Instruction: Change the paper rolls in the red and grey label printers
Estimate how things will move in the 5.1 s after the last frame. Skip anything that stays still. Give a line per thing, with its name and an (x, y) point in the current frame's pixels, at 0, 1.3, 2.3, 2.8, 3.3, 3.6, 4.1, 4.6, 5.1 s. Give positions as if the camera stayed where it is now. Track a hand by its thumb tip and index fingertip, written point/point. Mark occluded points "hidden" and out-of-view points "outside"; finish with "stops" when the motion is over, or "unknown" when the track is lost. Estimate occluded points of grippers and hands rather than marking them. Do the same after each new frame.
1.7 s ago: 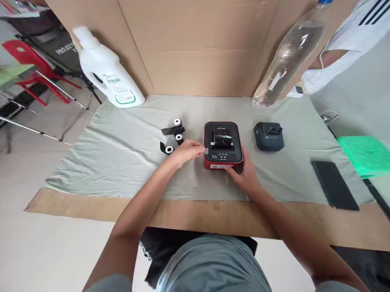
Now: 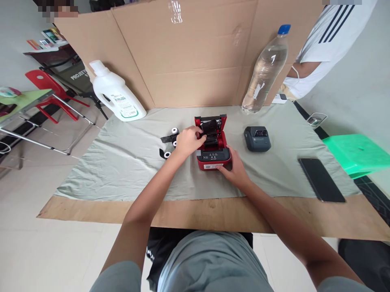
red label printer: (213, 149) (214, 149) (208, 156) stops
black paper roll: hidden hidden (194, 149) (188, 130) (190, 126) (192, 123) (193, 140) (189, 141) (188, 140)
left hand: (205, 136)/(202, 136) (210, 145)/(209, 142) (191, 160)/(191, 153) (191, 136)/(188, 133) (189, 131)/(194, 120) (191, 128)/(195, 119) (195, 147)/(209, 132) (192, 149)/(198, 131) (194, 145)/(199, 118)
right hand: (216, 165)/(225, 145) (216, 166)/(225, 145) (231, 149)/(228, 128) (192, 137)/(200, 140) (192, 131)/(191, 124) (192, 128)/(193, 113) (199, 138)/(194, 117) (201, 137)/(199, 121) (190, 135)/(192, 121)

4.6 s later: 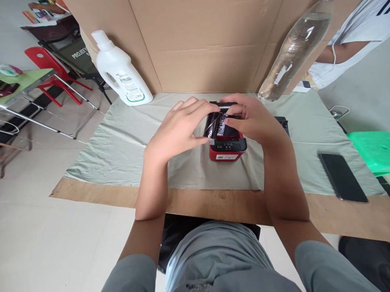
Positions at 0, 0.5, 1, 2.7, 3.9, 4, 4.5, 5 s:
black paper roll: (213, 125) (212, 123) (205, 120) (160, 130) stops
black paper roll: (187, 134) (187, 134) (187, 134) (187, 134) (216, 111) (215, 115) (223, 116) (229, 121)
left hand: (211, 136)/(220, 115) (212, 132)/(223, 100) (214, 124)/(208, 113) (163, 136)/(156, 124) (222, 126)/(226, 123) (218, 126)/(222, 124) (218, 125)/(222, 116) (223, 122)/(224, 120)
right hand: (220, 123)/(219, 104) (211, 119)/(214, 103) (204, 123)/(205, 115) (215, 106)/(219, 100) (222, 112)/(212, 104) (223, 113)/(212, 105) (224, 125)/(218, 115) (231, 127)/(223, 121)

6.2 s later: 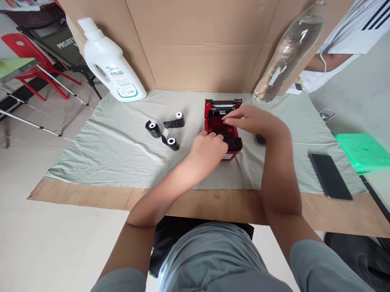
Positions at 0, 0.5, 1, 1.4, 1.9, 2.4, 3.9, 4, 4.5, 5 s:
red label printer: (223, 135) (223, 134) (223, 132) (225, 139) (225, 143) stops
left hand: (214, 148)/(217, 153) (208, 149)/(212, 156) (212, 149)/(217, 155) (212, 147)/(214, 154) (216, 141)/(215, 148) (204, 130)/(205, 130) (223, 132)/(221, 136) (223, 129)/(220, 133) (219, 116)/(220, 119) (222, 128)/(217, 134)
right hand: (225, 122)/(224, 126) (234, 107)/(228, 102) (235, 109)/(228, 104) (231, 122)/(228, 120) (229, 134)/(230, 129) (227, 136)/(230, 131) (232, 135)/(228, 130) (232, 135)/(227, 131) (232, 133)/(234, 130) (234, 135)/(230, 130)

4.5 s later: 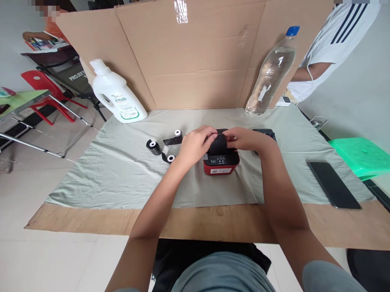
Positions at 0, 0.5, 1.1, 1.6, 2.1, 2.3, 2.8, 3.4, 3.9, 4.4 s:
red label printer: (221, 158) (221, 158) (219, 154) (219, 153) (216, 139) (213, 123) stops
grey label printer: (267, 135) (267, 135) (267, 135) (267, 135) (267, 135) (267, 135) (267, 135) (244, 150) (230, 168) (227, 165)
left hand: (214, 134)/(216, 136) (217, 144)/(214, 149) (211, 151)/(207, 143) (205, 151)/(204, 141) (204, 136)/(205, 127) (203, 118)/(205, 113) (203, 133)/(195, 126) (218, 157)/(219, 148) (218, 160)/(221, 153) (212, 172)/(217, 158)
right hand: (228, 148)/(230, 145) (230, 149)/(226, 145) (226, 151)/(225, 131) (226, 160)/(229, 141) (218, 152)/(225, 130) (215, 133)/(220, 113) (239, 133)/(250, 116) (235, 158)/(258, 138) (226, 171)/(237, 149) (223, 187)/(234, 148)

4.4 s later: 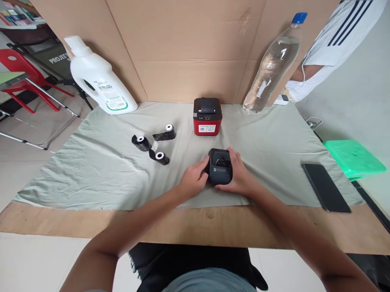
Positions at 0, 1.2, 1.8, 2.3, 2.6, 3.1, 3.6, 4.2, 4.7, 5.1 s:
left hand: (204, 172)/(210, 156) (199, 174)/(207, 162) (199, 170)/(209, 161) (203, 168)/(207, 164) (203, 169)/(207, 162) (203, 170)/(208, 162) (201, 167)/(208, 163) (201, 168)/(205, 167) stops

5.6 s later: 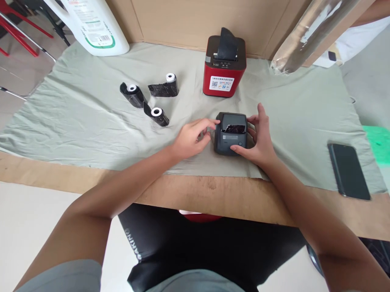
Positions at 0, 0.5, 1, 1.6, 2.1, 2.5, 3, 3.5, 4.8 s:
black paper roll: (159, 117) (159, 117) (159, 117) (159, 117) (159, 117) (159, 117) (158, 115) (218, 103) (231, 122)
thin black paper roll: hidden (230, 123) (230, 123) (230, 123) (216, 111) (175, 76) (173, 91) (171, 102) (171, 102)
left hand: (206, 134)/(213, 132) (206, 130)/(213, 128) (210, 144)/(212, 153) (213, 138)/(211, 141) (211, 122)/(208, 116) (210, 139)/(207, 139) (212, 138)/(212, 140) (208, 127)/(202, 131) (223, 164)/(230, 148)
right hand: (229, 149)/(260, 102) (228, 148)/(252, 105) (241, 129)/(234, 117) (228, 129)/(233, 125) (212, 121)/(216, 116) (175, 82)/(176, 80) (152, 113)/(158, 113) (219, 120)/(211, 106) (232, 123)/(227, 125)

